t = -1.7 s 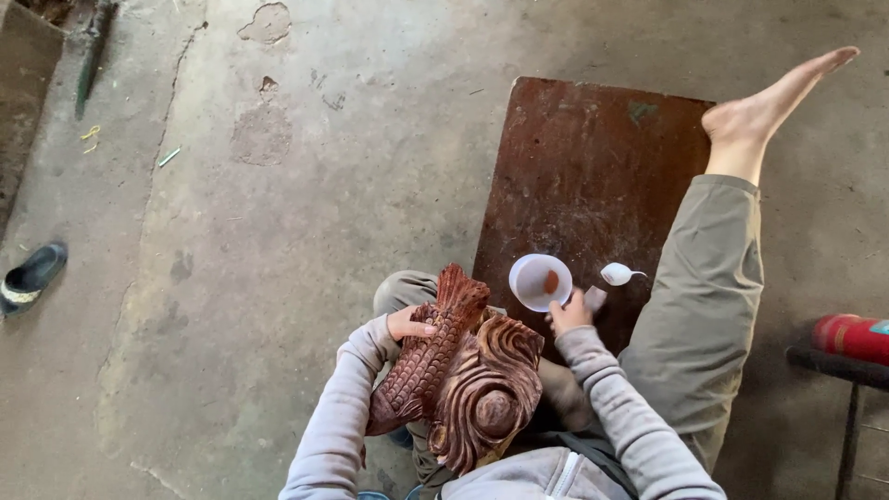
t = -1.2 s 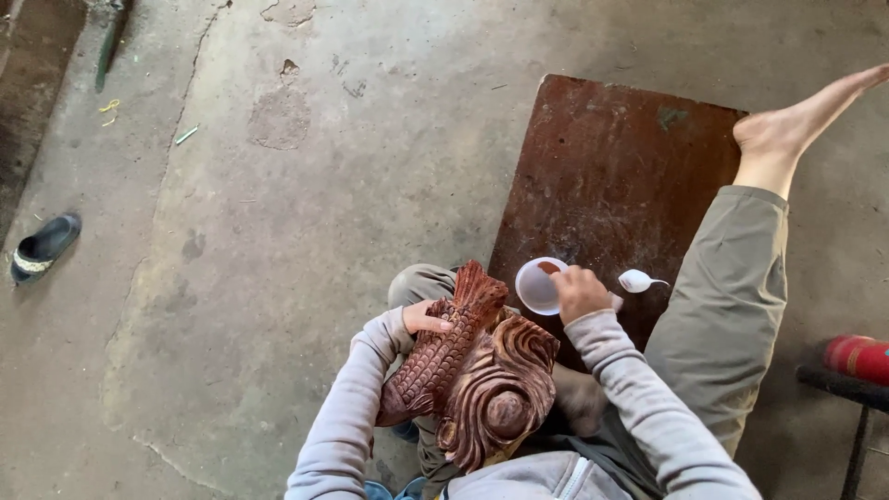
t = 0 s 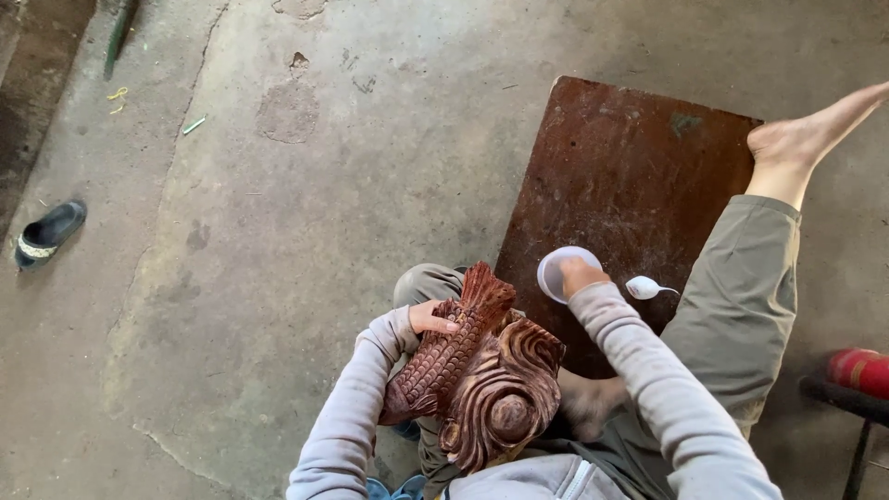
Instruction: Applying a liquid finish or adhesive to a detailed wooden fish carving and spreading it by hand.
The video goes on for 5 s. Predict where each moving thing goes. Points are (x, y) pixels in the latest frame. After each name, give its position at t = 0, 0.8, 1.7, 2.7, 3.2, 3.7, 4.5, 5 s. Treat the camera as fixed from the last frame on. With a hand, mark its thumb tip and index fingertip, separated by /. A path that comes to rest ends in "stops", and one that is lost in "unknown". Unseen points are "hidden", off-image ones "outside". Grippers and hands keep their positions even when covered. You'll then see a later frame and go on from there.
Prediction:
white plastic cup of brown powder: (568, 275) (581, 281) (584, 276) (582, 264) stops
right hand: (565, 273)/(564, 269) (596, 232)/(604, 222) outside (546, 274)/(549, 278) (502, 292)/(508, 287) stops

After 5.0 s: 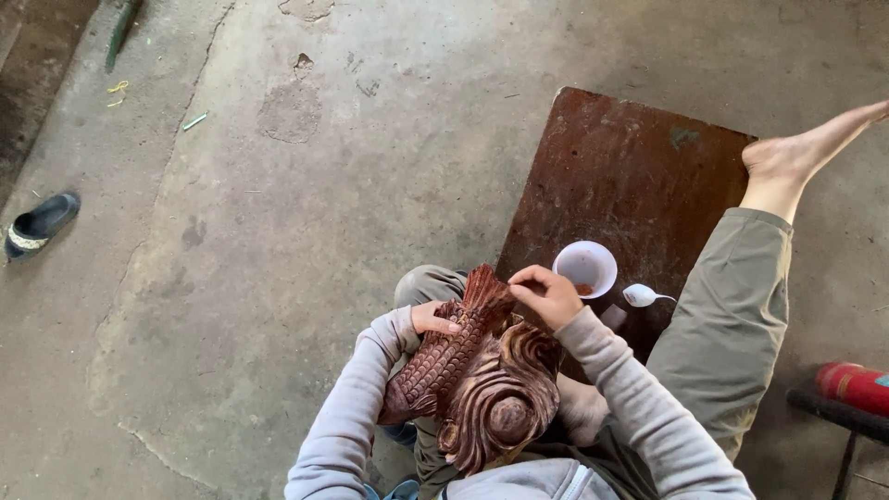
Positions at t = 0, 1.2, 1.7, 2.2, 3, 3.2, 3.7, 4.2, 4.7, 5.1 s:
white plastic cup of brown powder: (585, 269) (588, 279) (593, 284) (594, 279) (600, 284) stops
right hand: (508, 291)/(509, 284) (581, 287)/(587, 284) (576, 286)/(582, 285) (586, 284)/(588, 281) (583, 285)/(586, 285) (584, 286)/(587, 285) (588, 298)/(590, 295) (582, 288)/(589, 283) (593, 273)/(597, 266) (517, 281)/(516, 281)

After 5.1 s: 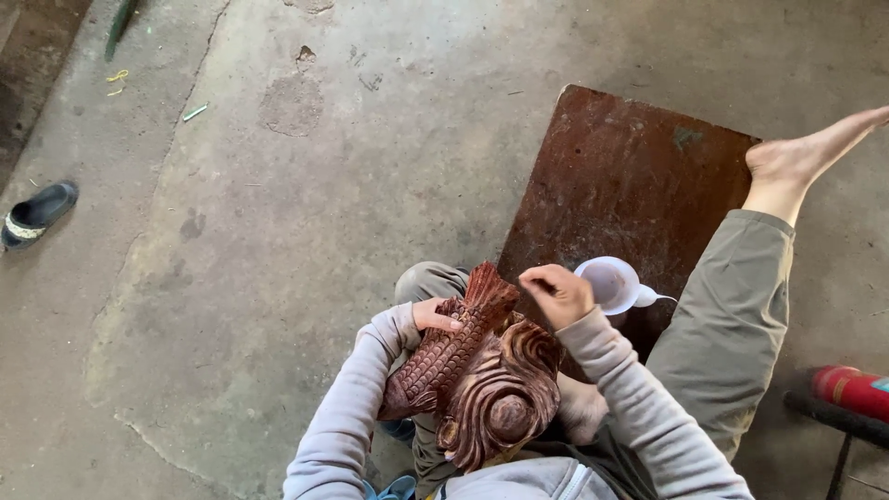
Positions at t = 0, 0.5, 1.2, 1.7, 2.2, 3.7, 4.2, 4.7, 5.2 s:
white glue bottle with thin nozzle: (646, 296) (646, 296) (646, 296) (646, 296) (646, 296) (647, 297) (620, 339) (582, 344) (579, 343)
right hand: (521, 282)/(521, 282) (507, 292)/(505, 298) (501, 301)/(503, 281) (507, 289)/(507, 280) (509, 289)/(506, 282) (631, 297)/(653, 286) (604, 347)/(631, 325) (579, 349)/(587, 325) (575, 347)/(583, 324)

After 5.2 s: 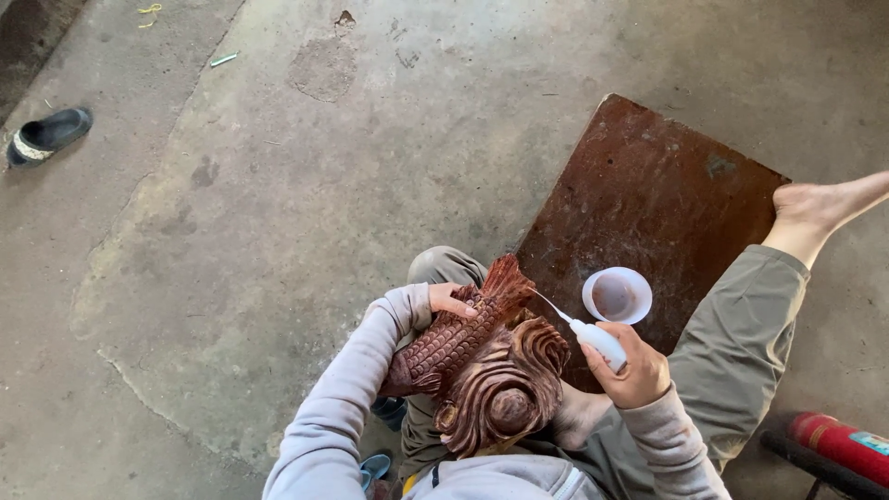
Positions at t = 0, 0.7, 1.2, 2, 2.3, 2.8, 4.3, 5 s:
white glue bottle with thin nozzle: (600, 344) (599, 344) (606, 346) (596, 339) (597, 339) (599, 339) (658, 319) (667, 307)
right hand: (587, 350)/(599, 329) (585, 349)/(599, 326) (592, 348)/(615, 335) (577, 337)/(602, 329) (578, 337)/(600, 328) (578, 337)/(601, 328) (631, 320)/(655, 312) (649, 302)/(677, 296)

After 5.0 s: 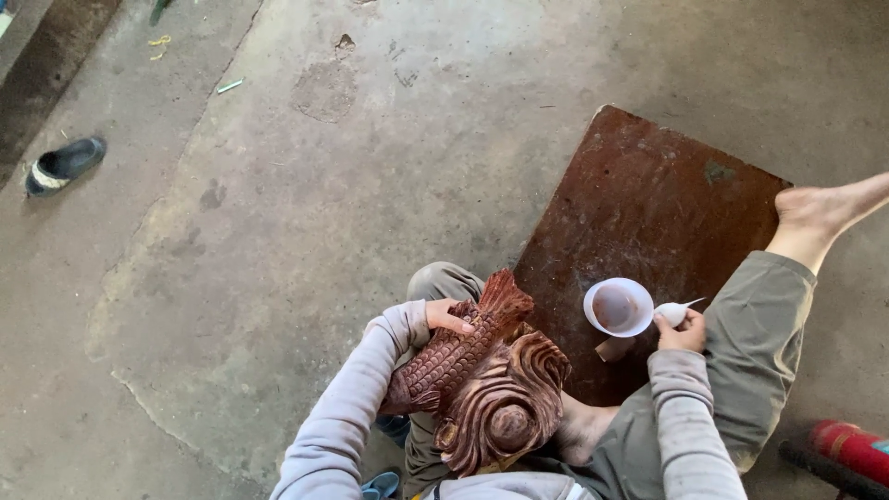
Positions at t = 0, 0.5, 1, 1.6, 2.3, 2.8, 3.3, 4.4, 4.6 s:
white plastic cup of brown powder: (618, 307) (618, 307) (614, 311) (581, 304) (580, 306) (583, 306) (587, 309) (601, 312) (601, 312)
right hand: (654, 310)/(683, 302) (650, 321)/(679, 318) (598, 335)/(602, 329) (596, 320)/(606, 307) (586, 316)/(581, 322) (578, 316)/(576, 322) (587, 325)/(585, 327) (520, 310)/(524, 310) (517, 310)/(526, 306)

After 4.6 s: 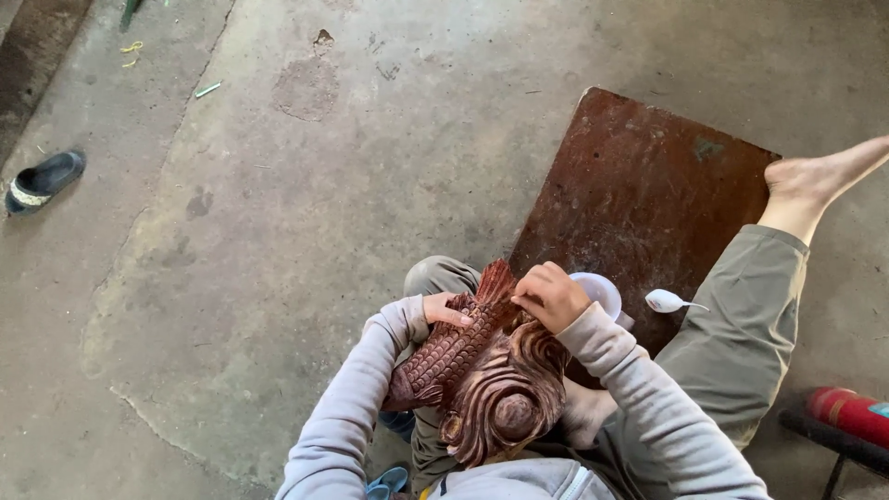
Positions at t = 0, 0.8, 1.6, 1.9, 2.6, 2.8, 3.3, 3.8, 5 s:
right hand: (511, 298)/(520, 294) (511, 301)/(515, 279) (562, 306)/(574, 306) (563, 305)/(566, 310) (585, 300)/(582, 295) (584, 301)/(583, 295) (572, 292)/(569, 288) (567, 304)/(568, 310) (518, 297)/(525, 289)

